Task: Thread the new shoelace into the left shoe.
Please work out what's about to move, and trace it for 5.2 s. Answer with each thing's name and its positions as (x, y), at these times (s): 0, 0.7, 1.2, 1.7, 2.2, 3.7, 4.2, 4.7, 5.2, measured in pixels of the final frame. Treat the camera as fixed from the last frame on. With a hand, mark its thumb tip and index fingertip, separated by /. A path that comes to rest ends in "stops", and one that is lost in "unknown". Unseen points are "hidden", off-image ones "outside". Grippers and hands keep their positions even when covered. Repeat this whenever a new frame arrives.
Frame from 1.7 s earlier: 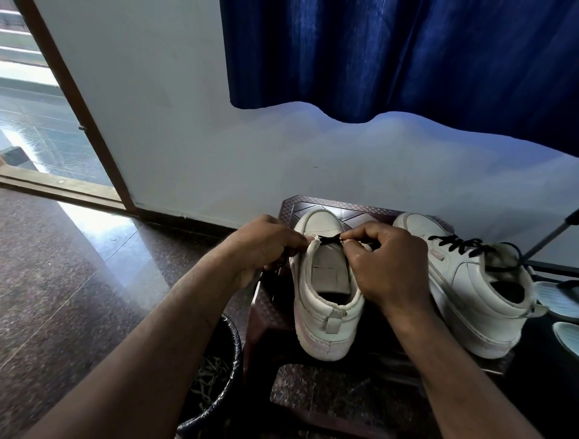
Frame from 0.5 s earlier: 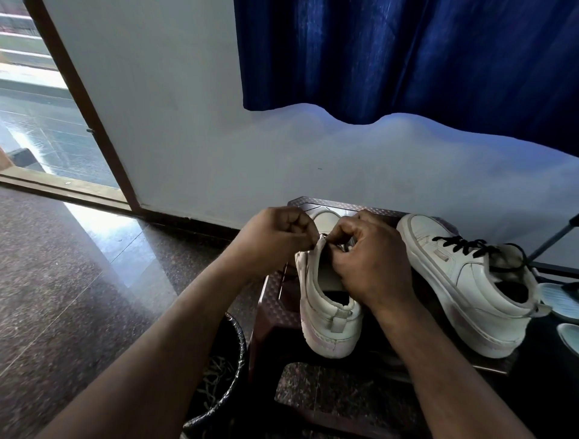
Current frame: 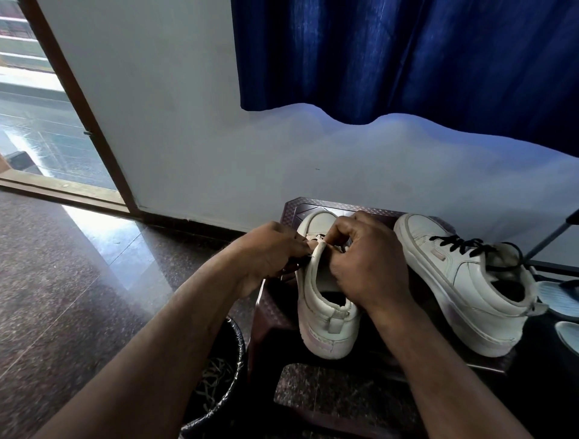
black shoelace: (318, 238) (326, 240) (326, 240) (327, 239) (324, 232) (329, 233) (348, 223) (369, 211) (342, 238)
left hand: (319, 246)/(310, 255) (303, 245)/(306, 251) (311, 242)/(307, 244) (315, 219)/(319, 218) (313, 216)/(322, 205) (325, 226)/(316, 206) (332, 228)/(340, 216) (338, 225)/(337, 229) (341, 218)/(335, 231)
right hand: (315, 243)/(328, 243) (342, 242)/(341, 238) (343, 235)/(343, 241) (346, 238)/(340, 235) (332, 237)/(329, 235) (325, 233)/(325, 228) (376, 206)/(376, 203) (421, 191)/(424, 185) (408, 223)/(401, 198)

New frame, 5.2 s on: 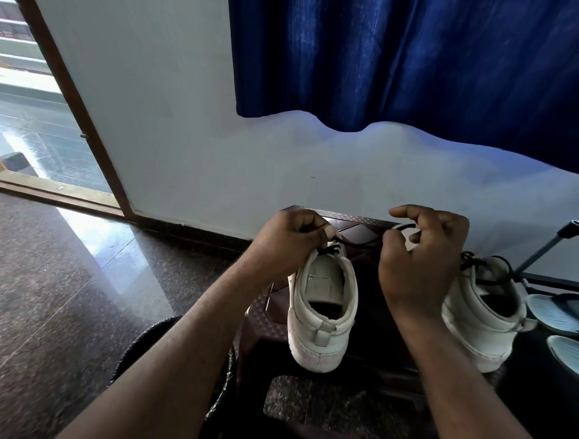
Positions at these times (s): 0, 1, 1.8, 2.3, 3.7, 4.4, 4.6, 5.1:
black shoelace: (333, 248) (341, 223) (332, 215) (329, 245) (329, 249) (341, 249) stops
left hand: (332, 228)/(326, 241) (286, 236)/(295, 224) (277, 219)/(280, 218) (335, 222)/(336, 227) (339, 219)/(337, 229) (328, 250)/(328, 255) (335, 258)/(328, 263) (333, 250)/(334, 259)
right hand: (398, 235)/(392, 209) (433, 199)/(428, 211) (388, 212)/(383, 221) (349, 227)/(341, 237) (342, 230)/(349, 239) (359, 258)/(351, 257) (358, 257)/(350, 259) (359, 254)/(349, 253)

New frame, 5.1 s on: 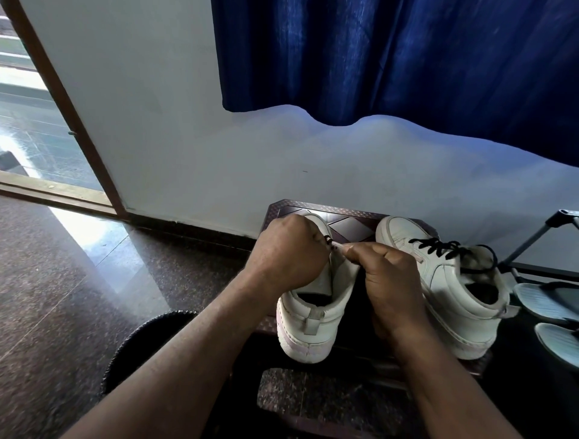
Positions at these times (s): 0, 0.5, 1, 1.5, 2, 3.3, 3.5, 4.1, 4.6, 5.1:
black shoelace: (328, 241) (329, 242) (332, 247) (328, 242) (326, 242) (314, 241) stops
left hand: (320, 242)/(322, 252) (319, 239)/(326, 250) (323, 241)/(321, 258) (325, 239)/(330, 252) (321, 242)/(319, 251) (315, 206)/(309, 225) (316, 202)/(310, 225) (307, 201)/(304, 207) (317, 206)/(313, 209) (317, 206)/(318, 210)
right hand: (345, 246)/(336, 245) (344, 243)/(336, 245) (333, 257)/(331, 251) (337, 237)/(331, 248) (344, 248)/(348, 262) (343, 258)/(340, 250) (338, 256)/(340, 254) (341, 268)/(341, 259) (341, 260)/(335, 245) (339, 261)/(338, 257)

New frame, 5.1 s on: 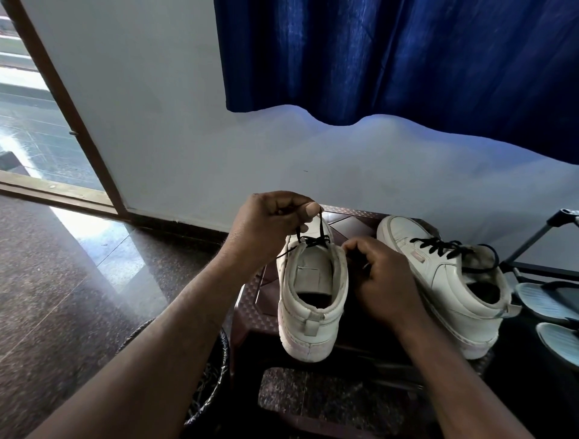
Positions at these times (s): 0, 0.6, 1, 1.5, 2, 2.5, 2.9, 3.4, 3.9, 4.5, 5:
black shoelace: (316, 240) (317, 240) (318, 240) (320, 241) (321, 241) (318, 242) (316, 242) (316, 242) (316, 242) (317, 242) (328, 241)
left hand: (319, 206)/(319, 209) (308, 209)/(317, 205) (316, 216)/(314, 216) (325, 222)/(318, 227) (318, 230)/(313, 232) (308, 236)/(290, 247) (301, 239)/(289, 252) (284, 237)/(278, 252) (303, 235)/(293, 246) (307, 241)/(295, 250) (302, 229)/(292, 232)
right hand: (340, 260)/(339, 256) (340, 260)/(338, 251) (357, 279)/(351, 269) (342, 259)/(343, 254) (337, 249)/(337, 250) (335, 247)/(333, 256) (341, 245)/(339, 260) (346, 246)/(346, 259) (344, 244)/(345, 239) (337, 245)/(341, 262) (386, 206)/(379, 211)

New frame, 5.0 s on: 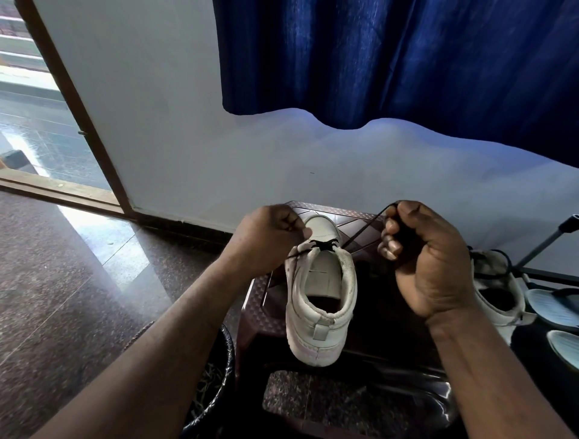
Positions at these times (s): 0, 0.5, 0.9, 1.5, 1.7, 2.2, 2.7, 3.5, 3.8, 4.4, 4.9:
black shoelace: (337, 244) (369, 221) (375, 214) (376, 210) (378, 211) (373, 207) (348, 232) (351, 240) (353, 238) (358, 235) (371, 233)
left hand: (310, 232)/(300, 235) (341, 232)/(351, 231) (344, 236)/(354, 238) (348, 240)/(355, 242) (349, 235)/(354, 232) (331, 235)/(341, 216) (342, 227)/(343, 218) (343, 234)/(340, 229) (343, 241)/(346, 246) (350, 236)/(353, 240) (366, 230)/(366, 232)
right hand: (397, 209)/(389, 214) (414, 188)/(399, 193) (420, 184)/(404, 186) (423, 183)/(405, 185) (424, 182)/(412, 183) (377, 225)/(398, 207) (346, 243)/(344, 244) (357, 238)/(356, 229) (363, 232)/(361, 225) (370, 227)/(369, 217) (409, 212)/(419, 212)

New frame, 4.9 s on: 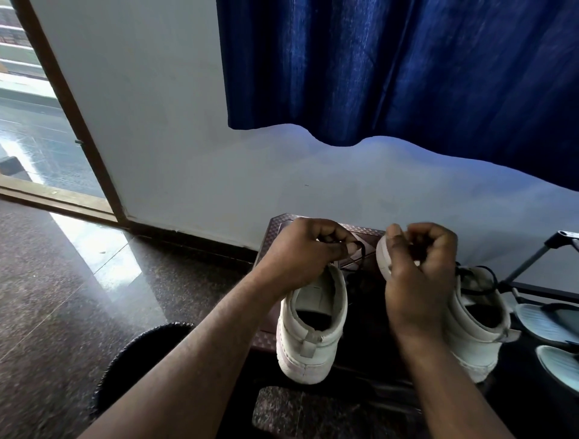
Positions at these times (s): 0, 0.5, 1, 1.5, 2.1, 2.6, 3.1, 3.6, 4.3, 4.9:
black shoelace: (360, 249) (360, 245) (373, 227) (361, 235) (349, 232) (340, 255) (303, 247) (307, 247) (305, 247) (303, 245)
left hand: (355, 246)/(355, 248) (350, 249)/(349, 252) (319, 246)/(326, 248) (347, 237)/(349, 240) (312, 237)/(323, 241) (325, 231)/(315, 238) (307, 262)/(293, 270) (291, 258)/(290, 266) (297, 258)/(290, 267) (293, 254)/(293, 263)
right hand: (397, 228)/(407, 228) (371, 240)/(370, 254) (455, 209)/(446, 217) (383, 227)/(375, 243) (388, 227)/(382, 240) (436, 216)/(439, 225) (310, 256)/(313, 251) (309, 261)/(309, 263) (303, 263)/(304, 270) (300, 259)/(302, 264)

